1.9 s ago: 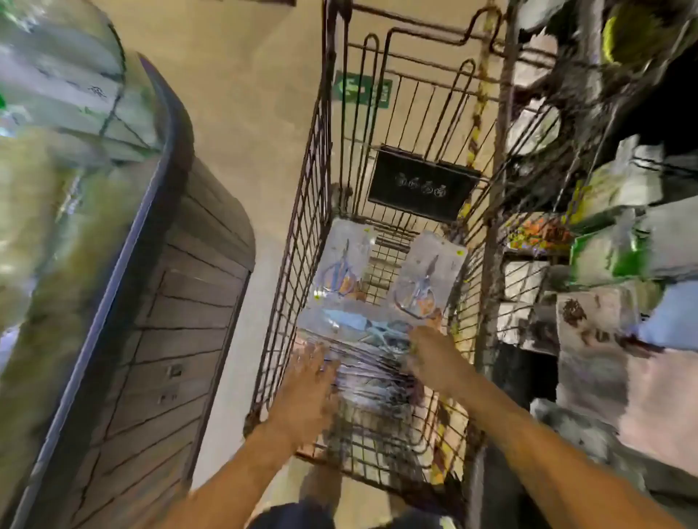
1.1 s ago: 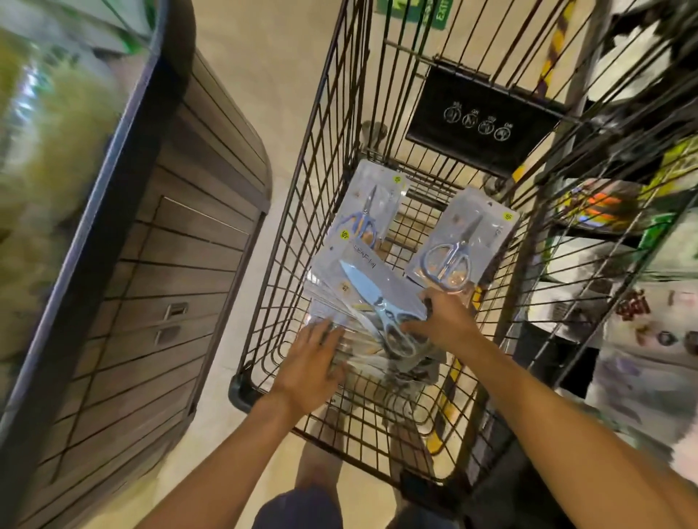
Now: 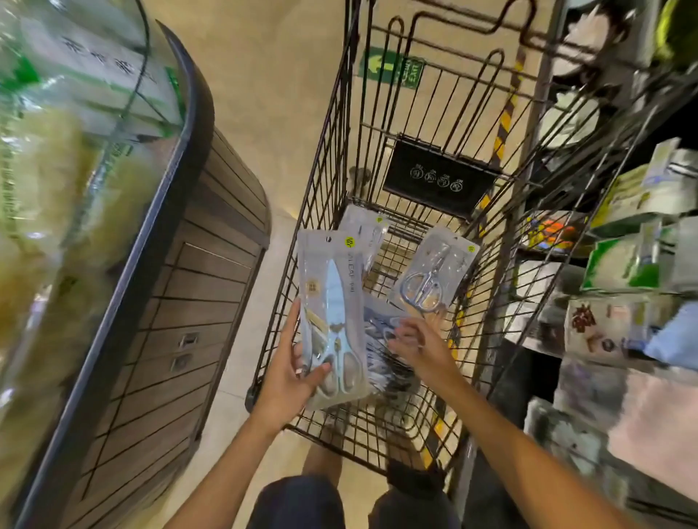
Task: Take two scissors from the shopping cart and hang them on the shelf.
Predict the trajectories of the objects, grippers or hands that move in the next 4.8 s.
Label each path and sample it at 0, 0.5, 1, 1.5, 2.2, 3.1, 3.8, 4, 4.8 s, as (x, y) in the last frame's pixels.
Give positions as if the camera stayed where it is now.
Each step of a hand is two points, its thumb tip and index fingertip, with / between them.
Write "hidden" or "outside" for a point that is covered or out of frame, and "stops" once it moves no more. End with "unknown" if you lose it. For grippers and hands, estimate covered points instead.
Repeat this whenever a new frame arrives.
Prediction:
packaged light blue scissors: (333, 316) (320, 301) (320, 302) (321, 298) (399, 357) hidden hidden hidden hidden
packaged dark blue scissors: (380, 322) (368, 318) (369, 316) (373, 330) outside hidden hidden hidden hidden
left hand: (331, 368)/(299, 302) (312, 350)/(283, 297) (316, 351)/(286, 299) (316, 346)/(286, 294) (352, 443)/(331, 264) unknown
right hand: (387, 348)/(396, 329) (385, 342)/(390, 313) (374, 354)/(392, 303) (378, 355)/(383, 330) outside/(682, 507) unknown

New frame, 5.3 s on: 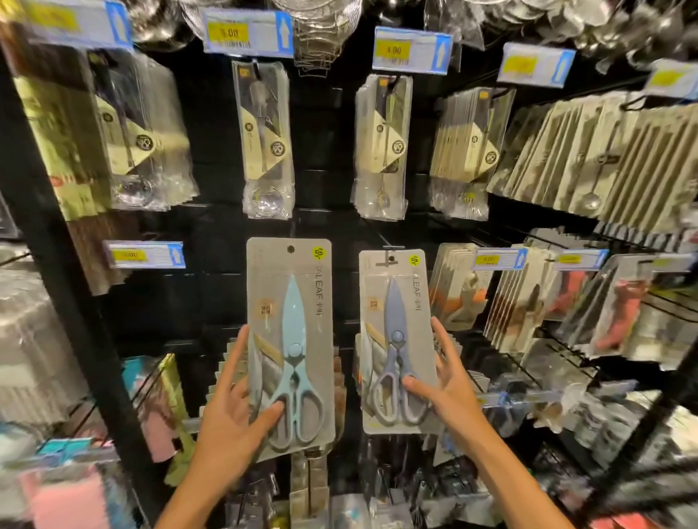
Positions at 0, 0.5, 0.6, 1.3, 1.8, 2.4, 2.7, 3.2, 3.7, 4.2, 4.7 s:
packaged light blue scissors: (291, 345) (293, 333) (294, 329) (299, 286) (295, 286) (326, 318) (353, 340) (386, 335) (385, 329) (379, 311) (375, 292)
packaged dark blue scissors: (396, 340) (394, 338) (392, 335) (378, 298) (365, 246) (365, 246) (365, 246) (365, 246) (365, 246) (365, 246) hidden
left hand: (286, 406)/(248, 330) (287, 392)/(253, 319) (288, 387)/(253, 315) (293, 342)/(259, 275) (288, 340)/(252, 273) (322, 372)/(285, 298) (347, 384)/(314, 304) (378, 360)/(353, 288) (372, 349)/(351, 288) (377, 337)/(354, 277) (365, 332)/(352, 285)
right hand: (400, 377)/(430, 318) (395, 372)/(423, 317) (393, 369)/(420, 316) (380, 326)/(399, 286) (371, 341)/(401, 295) (336, 372)/(365, 299) (358, 390)/(387, 321) (389, 378)/(418, 317) (388, 371)/(414, 312) (383, 354)/(404, 297) (385, 347)/(402, 302)

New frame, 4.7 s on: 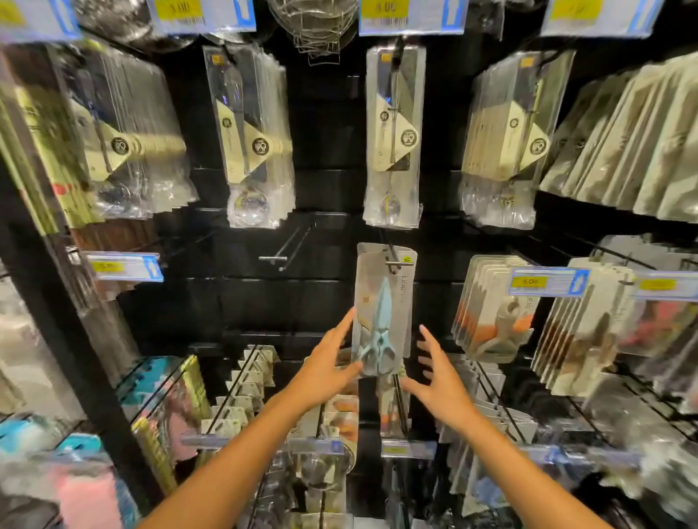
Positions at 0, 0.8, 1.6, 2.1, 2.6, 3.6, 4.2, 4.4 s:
packaged light blue scissors: (384, 313) (360, 321) hidden hidden hidden hidden hidden hidden
left hand: (370, 360)/(357, 303) outside unknown
right hand: (395, 379)/(420, 325) (158, 508)/(135, 475) outside outside outside outside outside outside

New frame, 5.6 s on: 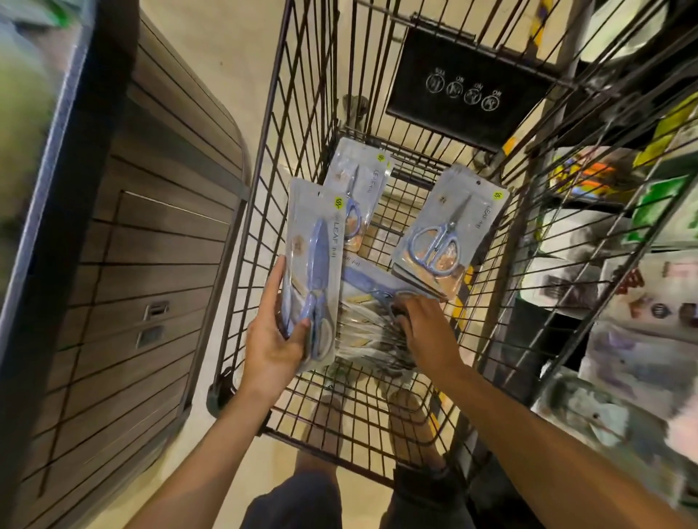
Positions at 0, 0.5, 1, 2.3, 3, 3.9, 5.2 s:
packaged dark blue scissors: (382, 288) (375, 286) (370, 306) (426, 368) hidden hidden hidden
left hand: (316, 314)/(282, 257) (313, 313)/(276, 256) (310, 316)/(278, 255) (296, 352)/(257, 239) unknown
right hand: (399, 318)/(399, 299) (395, 315)/(400, 290) (380, 323)/(390, 309) (411, 399)/(463, 319) unknown

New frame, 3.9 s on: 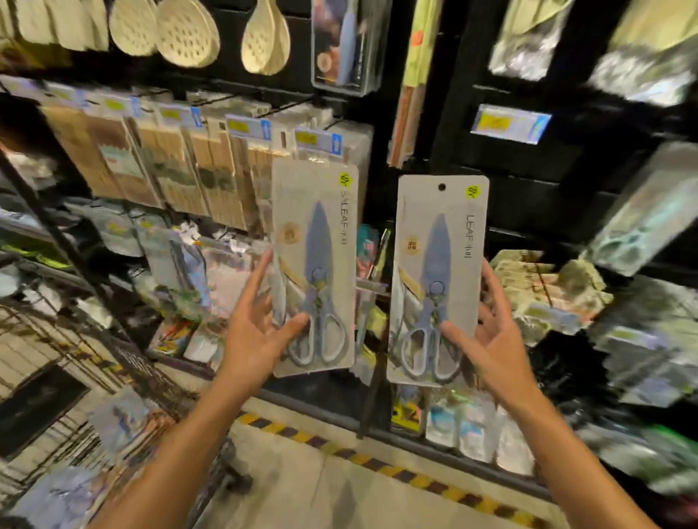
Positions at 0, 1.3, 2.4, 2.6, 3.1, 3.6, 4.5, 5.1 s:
packaged dark blue scissors: (314, 267) (595, 255) (581, 224) (579, 223) (579, 220) (580, 215) (612, 256) (648, 262)
packaged dark blue scissors: (437, 280) outside outside outside (689, 237) (665, 222) outside outside
left hand: (300, 316)/(269, 253) (697, 318)/(685, 234) (674, 262)/(658, 192) (672, 261)/(656, 192) (668, 256)/(650, 188) (671, 250)/(654, 181) (683, 287)/(665, 215) outside
right hand: (440, 324)/(477, 261) outside outside outside (697, 263)/outside (675, 262)/outside (694, 291)/outside outside

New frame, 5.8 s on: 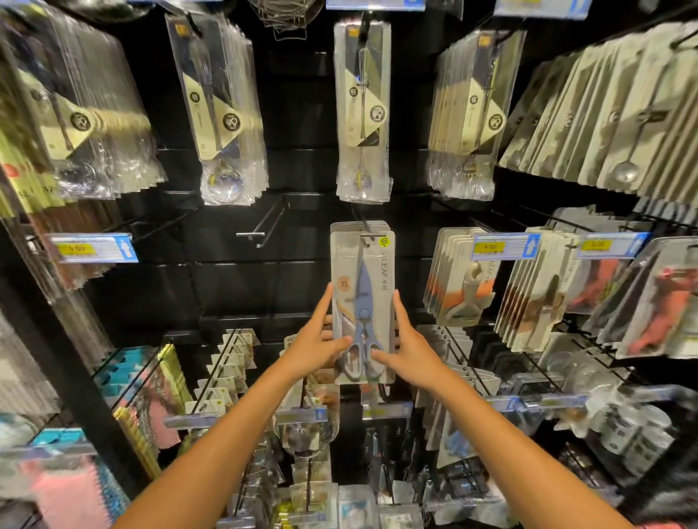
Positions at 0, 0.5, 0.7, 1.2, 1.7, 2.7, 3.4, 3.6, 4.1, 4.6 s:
packaged dark blue scissors: (364, 307) (358, 282) (358, 282) (358, 282) hidden hidden hidden hidden hidden hidden
left hand: (352, 340)/(333, 283) (331, 361)/(322, 310) (292, 379)/(293, 329) outside outside outside outside outside outside outside
right hand: (366, 351)/(396, 283) (384, 358)/(393, 305) (361, 374)/(355, 332) (191, 513)/(173, 462) outside outside outside outside outside outside

